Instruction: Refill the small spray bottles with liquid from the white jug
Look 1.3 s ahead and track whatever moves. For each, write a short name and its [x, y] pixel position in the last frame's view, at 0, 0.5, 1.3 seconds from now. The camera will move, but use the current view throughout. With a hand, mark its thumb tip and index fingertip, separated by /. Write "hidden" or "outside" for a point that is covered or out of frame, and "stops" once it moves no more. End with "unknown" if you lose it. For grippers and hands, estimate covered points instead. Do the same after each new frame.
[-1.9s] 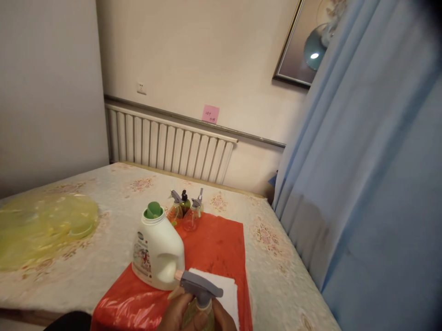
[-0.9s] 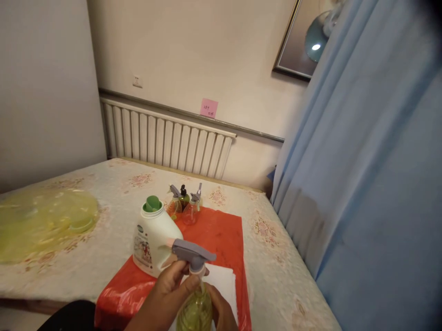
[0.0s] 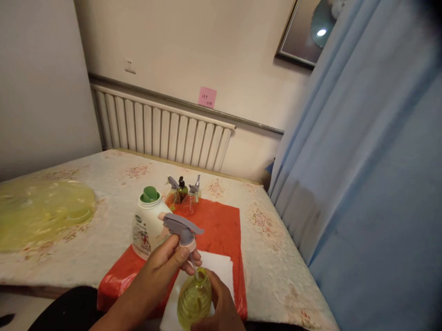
gray and pink spray head with tube: [183, 229] [174, 222] [153, 228]
left hand: [188, 238]/[193, 249] [178, 230]/[184, 234] [162, 236]/[170, 235]

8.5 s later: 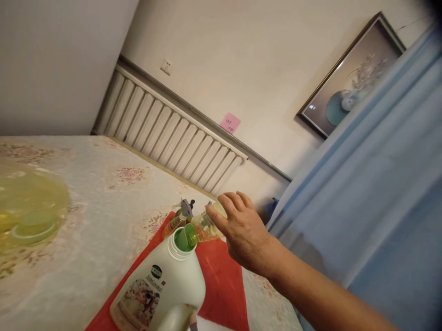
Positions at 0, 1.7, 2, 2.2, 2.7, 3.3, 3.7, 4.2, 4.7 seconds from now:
ribbed yellow translucent bottle: [209, 224] [212, 229] [214, 230] [216, 232] [242, 295] outside outside outside outside
gray and pink spray head with tube: hidden hidden hidden hidden outside [225, 326] [226, 316] [229, 326] [230, 322]
right hand: [228, 228]/[207, 209] [234, 236]/[213, 213] [232, 244]/[216, 214] [229, 245]/[218, 214] [241, 314]/[242, 271] outside/[245, 319] outside outside outside

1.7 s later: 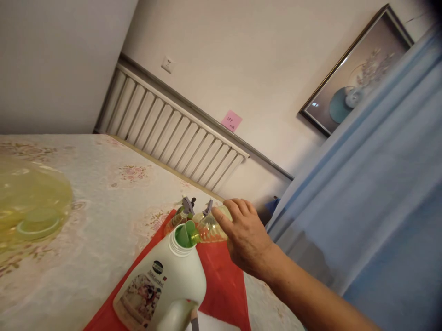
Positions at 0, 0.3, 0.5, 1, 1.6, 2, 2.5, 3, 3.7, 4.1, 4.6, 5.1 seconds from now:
ribbed yellow translucent bottle: [213, 226] [215, 227] [216, 229] [242, 292] outside outside outside outside outside outside outside outside
gray and pink spray head with tube: hidden hidden hidden outside [225, 320] [226, 311] [230, 321] [231, 318] [234, 323] [232, 322] [244, 317] [252, 315]
right hand: [234, 233]/[214, 210] [233, 241]/[217, 211] [230, 242]/[219, 212] [241, 310]/[243, 268] outside/[245, 315] outside outside outside outside outside outside outside

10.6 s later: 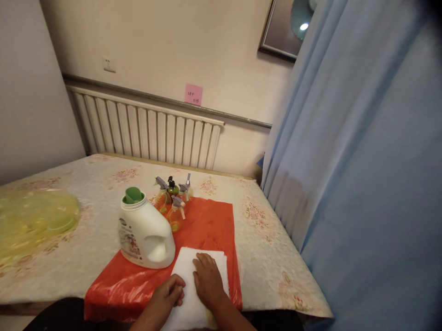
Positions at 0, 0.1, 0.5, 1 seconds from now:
left hand: [186, 285]/[182, 288] [188, 280]/[186, 283] [195, 257]/[194, 268] [196, 239]/[196, 257]
right hand: [199, 274]/[192, 262] [200, 272]/[193, 262] [206, 267]/[201, 274] [213, 241]/[210, 259]

